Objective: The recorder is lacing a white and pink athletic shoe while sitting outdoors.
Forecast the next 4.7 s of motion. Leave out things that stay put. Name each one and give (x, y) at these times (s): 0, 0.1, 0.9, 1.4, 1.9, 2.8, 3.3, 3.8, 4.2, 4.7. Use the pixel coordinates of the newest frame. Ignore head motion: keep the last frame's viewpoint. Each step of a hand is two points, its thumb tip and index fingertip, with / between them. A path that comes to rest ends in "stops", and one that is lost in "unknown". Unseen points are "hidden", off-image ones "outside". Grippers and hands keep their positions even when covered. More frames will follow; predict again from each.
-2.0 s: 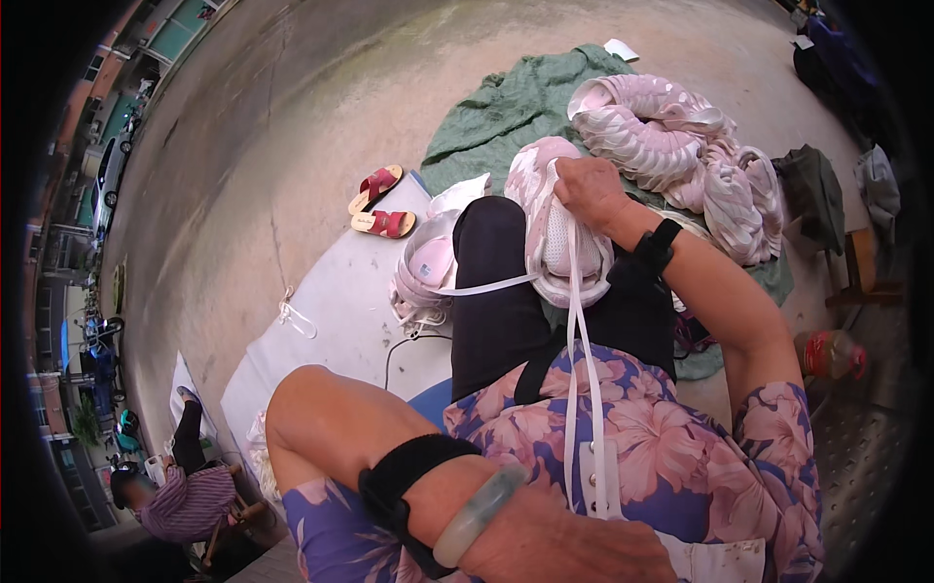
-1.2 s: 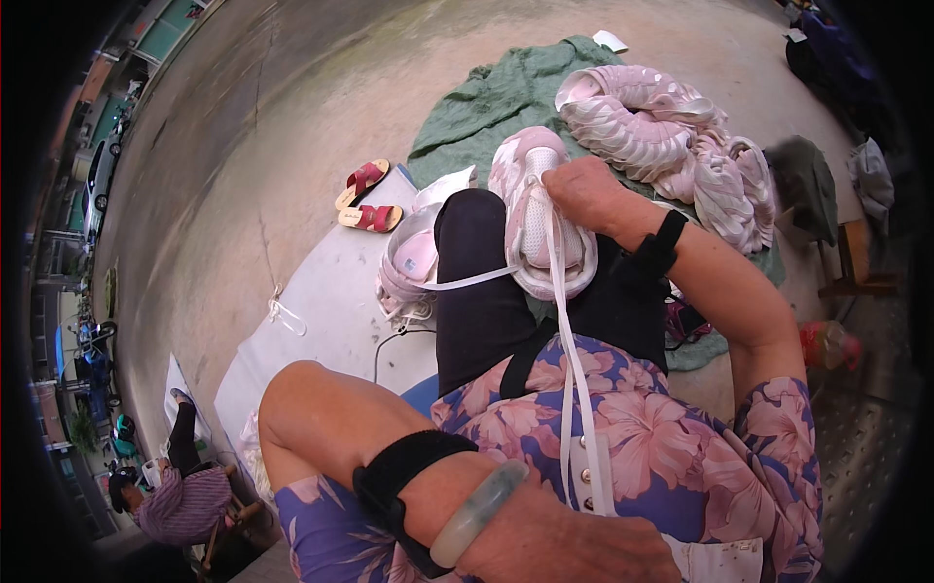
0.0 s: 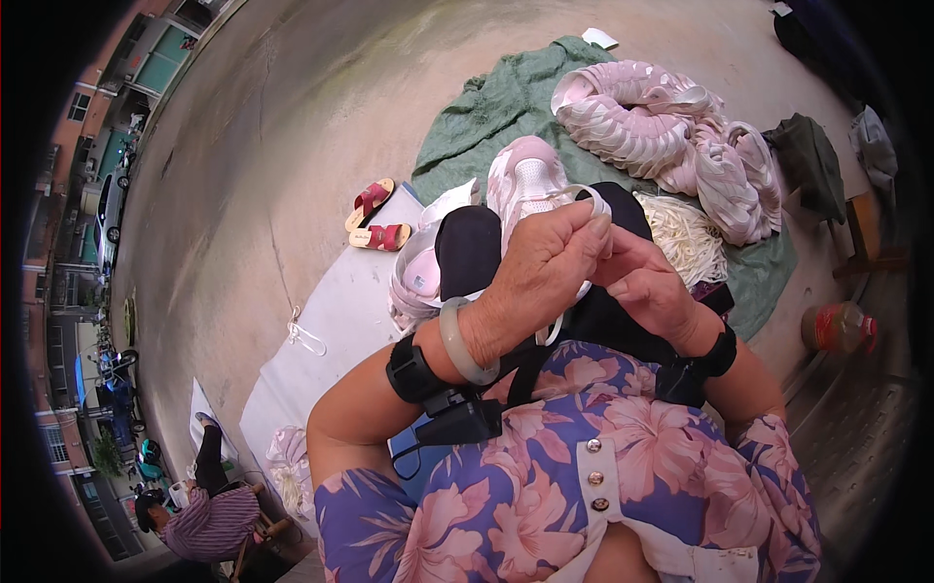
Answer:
white and pink athletic shoe: (525, 192) (525, 192) (525, 192) (544, 210) (540, 199) (538, 193) (540, 189) (549, 190) (554, 191) (557, 193)
flat white shoelace: (584, 204) (584, 217) (598, 280) (600, 294) (599, 295) (556, 280) (553, 276) (551, 275) stops
left hand: (608, 224)/(610, 252) (593, 224)/(604, 241) (589, 297)/(584, 311) (599, 321)/(583, 341) (602, 350)/(594, 347) (511, 217)/(515, 212) stops
right hand: (613, 273)/(571, 239) (611, 256)/(565, 231) (725, 89)/(724, 117) (522, 163)/(551, 150) (531, 167)/(557, 169) (560, 223)/(548, 205) (561, 228)/(549, 209) (565, 231)/(548, 210) (558, 232)/(545, 209) (554, 233)/(545, 210)

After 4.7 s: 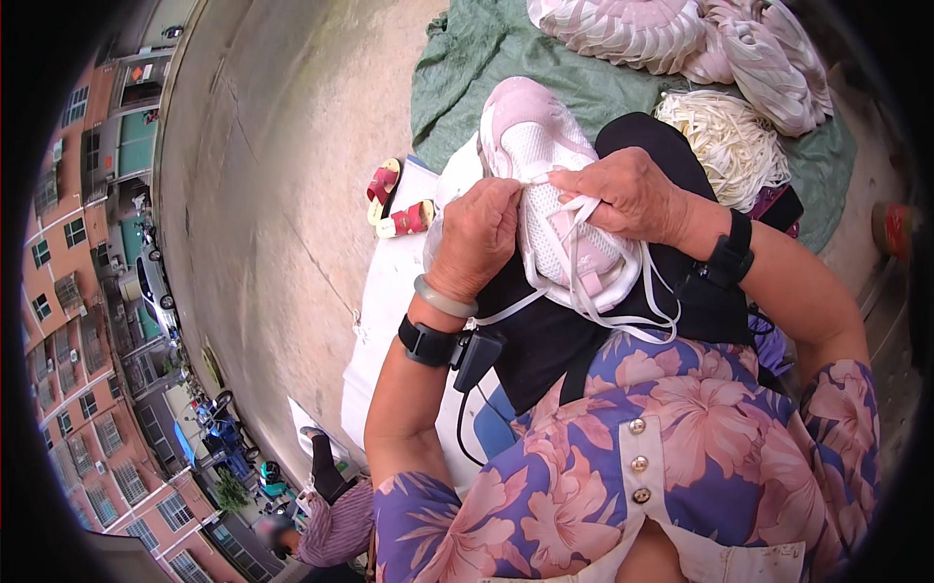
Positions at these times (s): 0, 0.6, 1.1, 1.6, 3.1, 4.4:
white and pink athletic shoe: (555, 198) (551, 196) (550, 198) (550, 200) (523, 230) (541, 217)
flat white shoelace: (578, 262) (574, 255) (574, 257) (576, 256) (576, 265) (579, 239)
left hand: (519, 194)/(518, 185) (510, 173)/(512, 172) (518, 186)/(517, 181) (521, 174)/(518, 188) (511, 167)/(512, 175) (523, 192)/(500, 151)
right hand: (578, 209)/(557, 182) (579, 205)/(554, 181) (578, 208)/(553, 182) (577, 209)/(554, 183) (561, 209)/(570, 195) (640, 304)/(633, 293)

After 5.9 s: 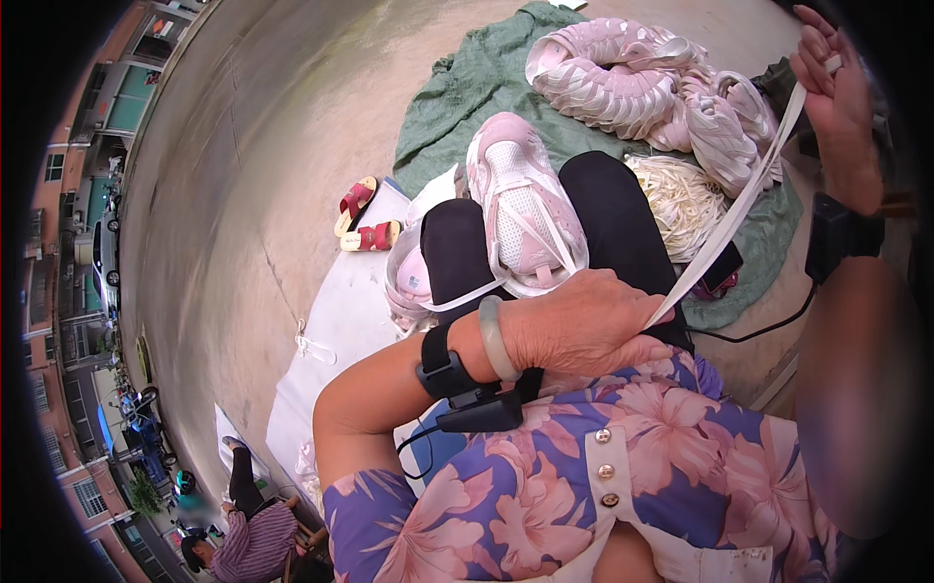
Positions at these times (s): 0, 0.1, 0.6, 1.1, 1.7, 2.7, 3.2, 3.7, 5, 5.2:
white and pink athletic shoe: (522, 206) (522, 206) (543, 191) (526, 191) (503, 203) (507, 194) (507, 194) (514, 206) (528, 216) (528, 216)
flat white shoelace: (671, 299) (656, 316) (546, 277) (570, 271) (569, 282) (544, 250) (513, 199) stops
left hand: (653, 358)/(650, 324) (647, 368)/(641, 337) (596, 431)/(625, 376) (646, 418)/(682, 370) (639, 426)/(638, 399) (579, 278)/(571, 251) (341, 288)/(354, 308) (475, 222)/(479, 195) (246, 327)/(246, 328) (212, 320)/(213, 326)

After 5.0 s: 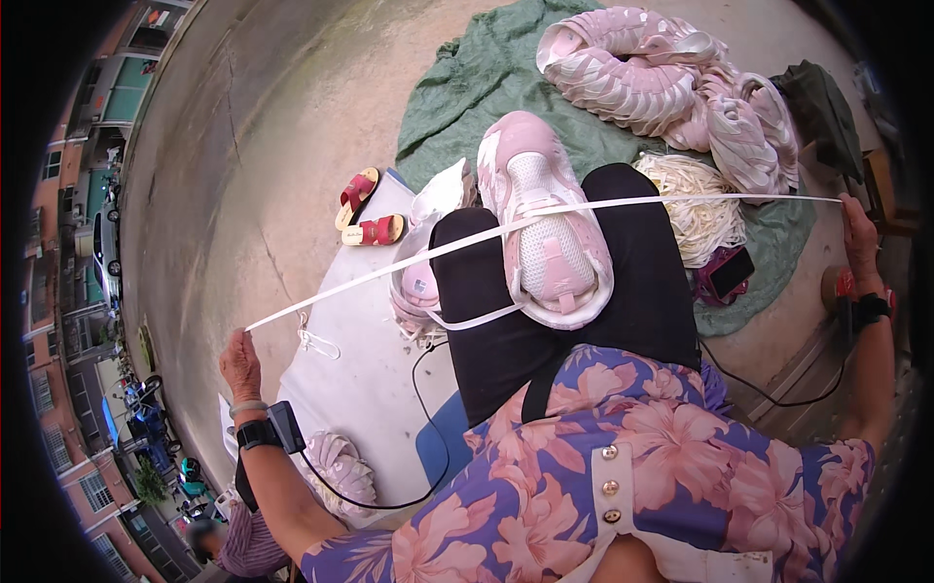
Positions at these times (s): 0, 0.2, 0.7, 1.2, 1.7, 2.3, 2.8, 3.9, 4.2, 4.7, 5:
flat white shoelace: (533, 217) (532, 219) (542, 216) (538, 217) (539, 218) (536, 219) (526, 207) (529, 201) (532, 202) (504, 216) (506, 221)
left hand: (248, 333)/(247, 334) (212, 327)/(213, 332) (481, 239)/(487, 259) (476, 222)/(488, 230) (483, 227)/(489, 234) (492, 221)/(491, 218) (497, 206)/(493, 199) (515, 214)/(494, 209) (553, 252)/(527, 205) (516, 245)/(504, 211) (505, 244)/(507, 216)
right hand: (841, 207)/(839, 189) (868, 199)/(867, 191) (620, 230)/(621, 254) (583, 181)/(584, 189) (576, 205)/(586, 207) (563, 247)/(576, 227) (550, 272)/(543, 220) (554, 259)/(544, 211) (565, 247)/(555, 206) (530, 233)/(541, 232) (526, 236)/(532, 232)

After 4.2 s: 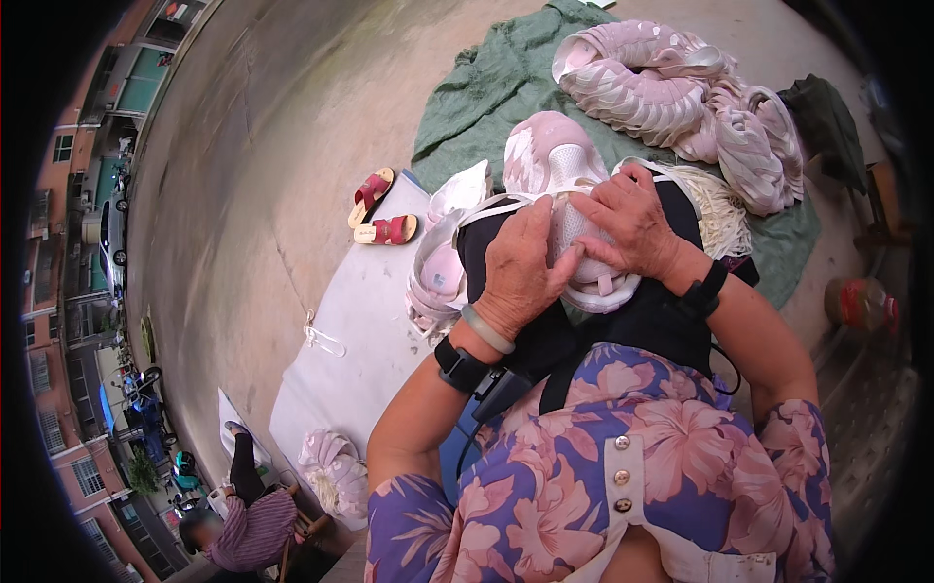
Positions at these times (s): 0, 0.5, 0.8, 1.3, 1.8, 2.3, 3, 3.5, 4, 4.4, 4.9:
flat white shoelace: (555, 195) (527, 208) (529, 214) (552, 215) (611, 240) (580, 223) (579, 212) (585, 225) (589, 234) (586, 218) (590, 208)
left hand: (573, 245)/(550, 197) (537, 237)/(527, 203) (527, 235)/(529, 208) (526, 234)/(520, 196) (533, 236)/(507, 191) (532, 198)/(529, 185) (547, 201)/(548, 204) (535, 231)/(533, 199) (540, 233)/(537, 208) (574, 236)/(572, 224) (579, 216)/(572, 204)
right hand: (585, 241)/(577, 200) (552, 225)/(562, 225) (547, 228)/(554, 224) (589, 258)/(590, 255) (744, 329)/(749, 326) (636, 271)/(635, 235) (618, 257)/(621, 250) (719, 264)/(714, 245) (639, 282)/(652, 233) (592, 234)/(596, 193) (601, 226)/(599, 208)

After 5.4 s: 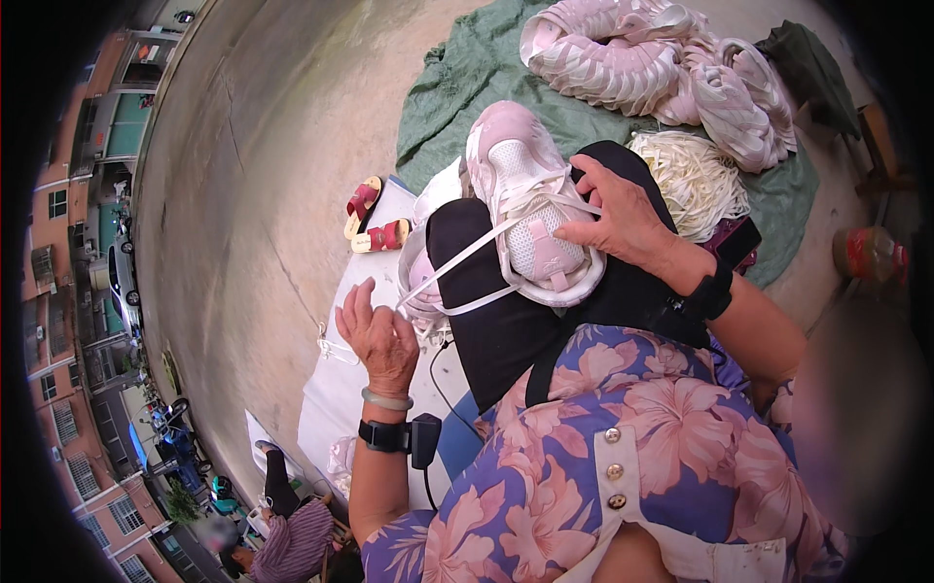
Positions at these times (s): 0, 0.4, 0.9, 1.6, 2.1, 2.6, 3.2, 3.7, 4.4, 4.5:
flat white shoelace: (511, 222) (532, 200) (502, 172) (514, 223) (530, 202) (530, 203) (528, 214) (523, 216) (508, 230) (507, 231)
left hand: (390, 322)/(390, 324) (359, 365)/(358, 367) (524, 235)/(547, 205) (469, 281)/(455, 257) (525, 258)/(506, 207) (524, 254)/(519, 204) (510, 259)/(507, 231) (429, 313)/(422, 317) (326, 407)/(325, 405) (327, 406)/(324, 403)
right hand: (563, 230)/(573, 166) (545, 221)/(557, 158) (555, 201)/(504, 162) (544, 187)/(548, 172) (537, 167)/(548, 160) (505, 190)/(544, 198) (547, 180)/(568, 189) (574, 160)/(581, 175) (538, 186)/(562, 192) (542, 190)/(565, 194)

